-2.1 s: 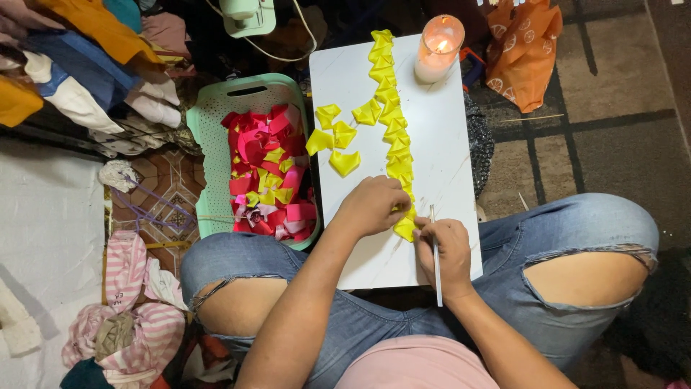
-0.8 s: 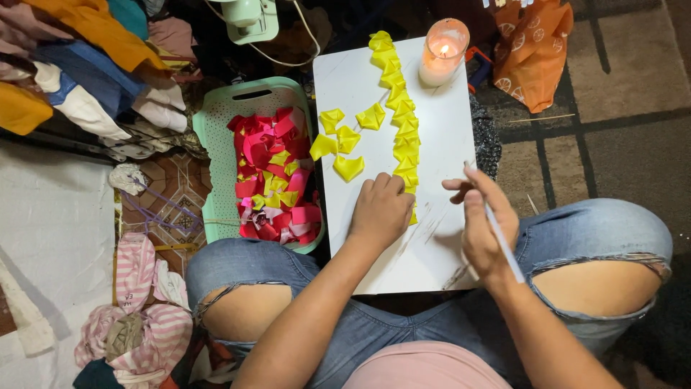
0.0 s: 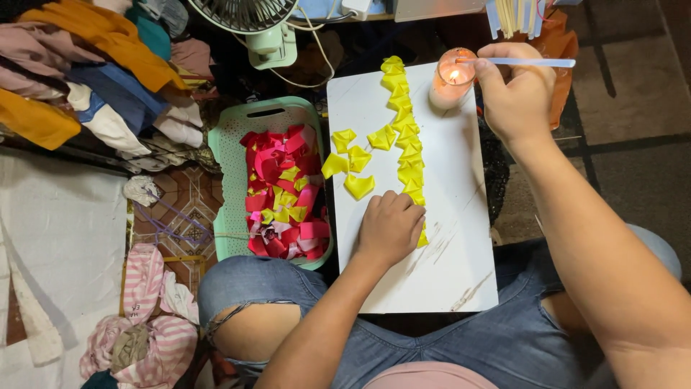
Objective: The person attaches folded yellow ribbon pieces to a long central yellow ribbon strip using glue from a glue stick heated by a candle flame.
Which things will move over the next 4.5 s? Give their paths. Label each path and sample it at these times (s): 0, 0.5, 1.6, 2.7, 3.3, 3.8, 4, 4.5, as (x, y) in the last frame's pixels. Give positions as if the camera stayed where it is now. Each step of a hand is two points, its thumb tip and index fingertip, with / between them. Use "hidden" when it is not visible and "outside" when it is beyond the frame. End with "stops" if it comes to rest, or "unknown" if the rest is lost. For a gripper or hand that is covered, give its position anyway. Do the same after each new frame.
translucent glue stick: (518, 62) (427, 182) (426, 193) (502, 67) (502, 65) (577, 144) (533, 231) (479, 262)
left hand: (420, 217)/(417, 216) (394, 129)/(401, 125) (409, 129)/(408, 125) (367, 150)/(369, 142) (371, 153)/(372, 143) (404, 198)/(403, 193) (415, 236)/(417, 229) (407, 230)/(418, 233)
right hand: (482, 61)/(480, 57) (410, 177)/(408, 166) (411, 192)/(412, 181) (478, 69)/(470, 68) (478, 67)/(470, 66) (516, 125)/(523, 119) (487, 216)/(488, 203) (437, 250)/(435, 243)

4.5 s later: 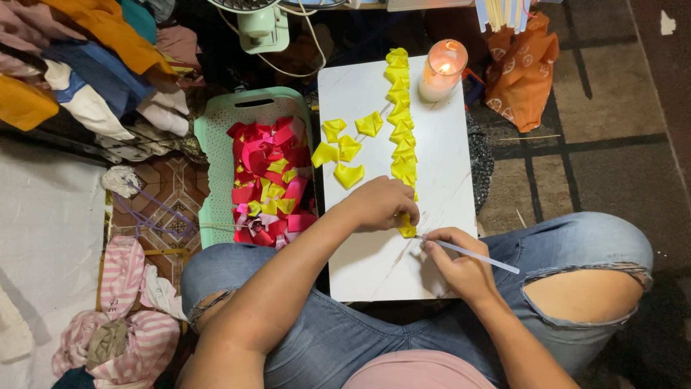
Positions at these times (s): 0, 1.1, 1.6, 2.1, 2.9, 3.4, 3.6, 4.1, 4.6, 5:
translucent glue stick: (469, 254) (444, 261) (442, 263) (491, 246) (491, 248) (474, 264) (459, 270) (441, 255) stops
folded yellow ribbon piece: (369, 124) (369, 124) (369, 124) (369, 124) (383, 123) (418, 250) (408, 254) (409, 250) stops
left hand: (399, 223)/(410, 226) (400, 221)/(418, 224) (401, 222)/(416, 224) (401, 195)/(412, 194) (380, 131)/(378, 125) (417, 252)/(412, 223) (402, 250)/(398, 229) (402, 247)/(402, 233) (405, 241)/(406, 226) (404, 236)/(407, 221)
right hand: (428, 243)/(427, 236) (421, 242)/(412, 237) (407, 255)/(403, 252) (448, 241)/(447, 236) (465, 221)/(454, 217) (430, 247)/(450, 240) (419, 255)/(432, 246) (429, 239)/(427, 232) stops

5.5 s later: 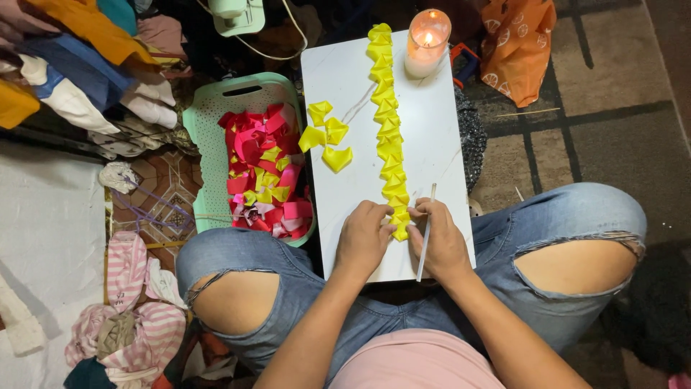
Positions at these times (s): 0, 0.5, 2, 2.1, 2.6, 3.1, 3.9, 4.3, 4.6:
translucent glue stick: (426, 232) (425, 236) (429, 234) (427, 235) (443, 243) (450, 245) (474, 34) (479, 36) (498, 38)
left hand: (392, 225)/(390, 213) (396, 220)/(393, 211) (398, 225)/(403, 222) (398, 226)/(404, 220) (399, 222)/(402, 217) (343, 168)/(337, 161) (399, 228)/(397, 207) (394, 215)/(395, 201) (389, 211)/(394, 200)
right hand: (410, 226)/(419, 210) (408, 228)/(416, 215) (411, 229)/(425, 214) (411, 230)/(422, 216) (429, 220)/(430, 220) (434, 218)/(421, 211) (439, 38)/(447, 39) (443, 41)/(449, 38) (459, 32)/(465, 37)

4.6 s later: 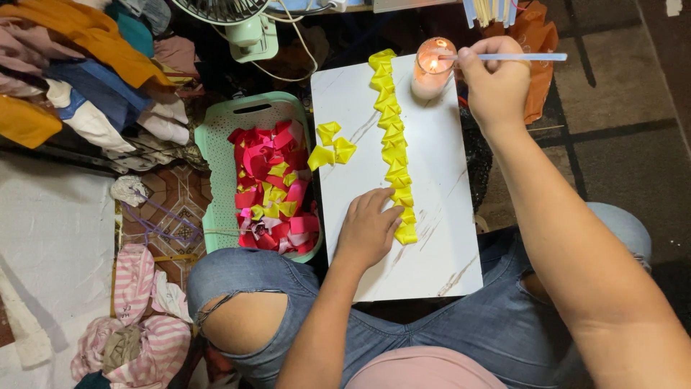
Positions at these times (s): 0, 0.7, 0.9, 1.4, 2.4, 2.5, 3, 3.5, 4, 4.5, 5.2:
translucent glue stick: (503, 56) (467, 242) (459, 241) (457, 251) (454, 249) (454, 248) (452, 250) (455, 247) (457, 246) (446, 248) (439, 248)
folded yellow ribbon piece: hidden hidden hidden hidden (364, 225) (366, 220) (345, 195) (377, 226) (357, 216) (404, 238) (406, 259)
left hand: (396, 221)/(401, 211) (399, 236)/(400, 209) (401, 236)/(400, 208) (401, 235)/(400, 207) (360, 221)/(358, 219) (359, 219)/(358, 216) (346, 197)/(315, 184) (333, 198)/(329, 196) (352, 217)/(349, 216) (406, 249)/(402, 222) (400, 245)/(404, 243)
right hand: (465, 50)/(471, 55) (423, 240)/(426, 233) (422, 239)/(423, 233) (424, 243)/(421, 238) (428, 225)/(423, 215) (429, 224)/(425, 216) (427, 225)/(423, 220) (432, 221)/(426, 216) (434, 221)/(429, 214) (413, 238)/(416, 216) (424, 241)/(421, 221)

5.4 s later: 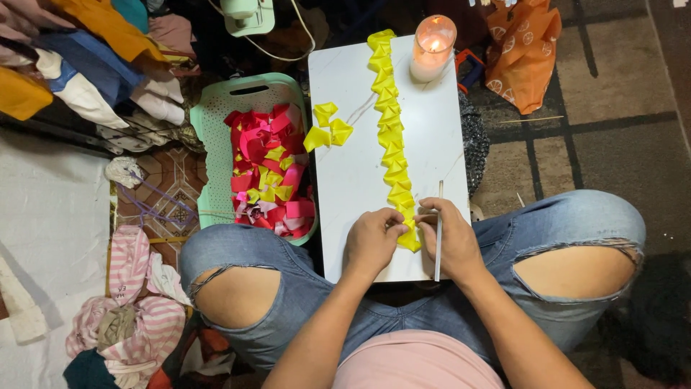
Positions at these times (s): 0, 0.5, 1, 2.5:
translucent glue stick: (438, 231) (440, 232) (437, 231) (467, 218)
folded yellow ribbon piece: (409, 240) (411, 239) (413, 238) (403, 218)
left hand: (401, 228)/(401, 223) (403, 224)/(401, 220) (406, 223)/(403, 221) (395, 200)/(394, 191)
right hand: (425, 223)/(424, 205) (425, 227)/(430, 209) (421, 227)/(430, 212) (454, 193)/(445, 186)

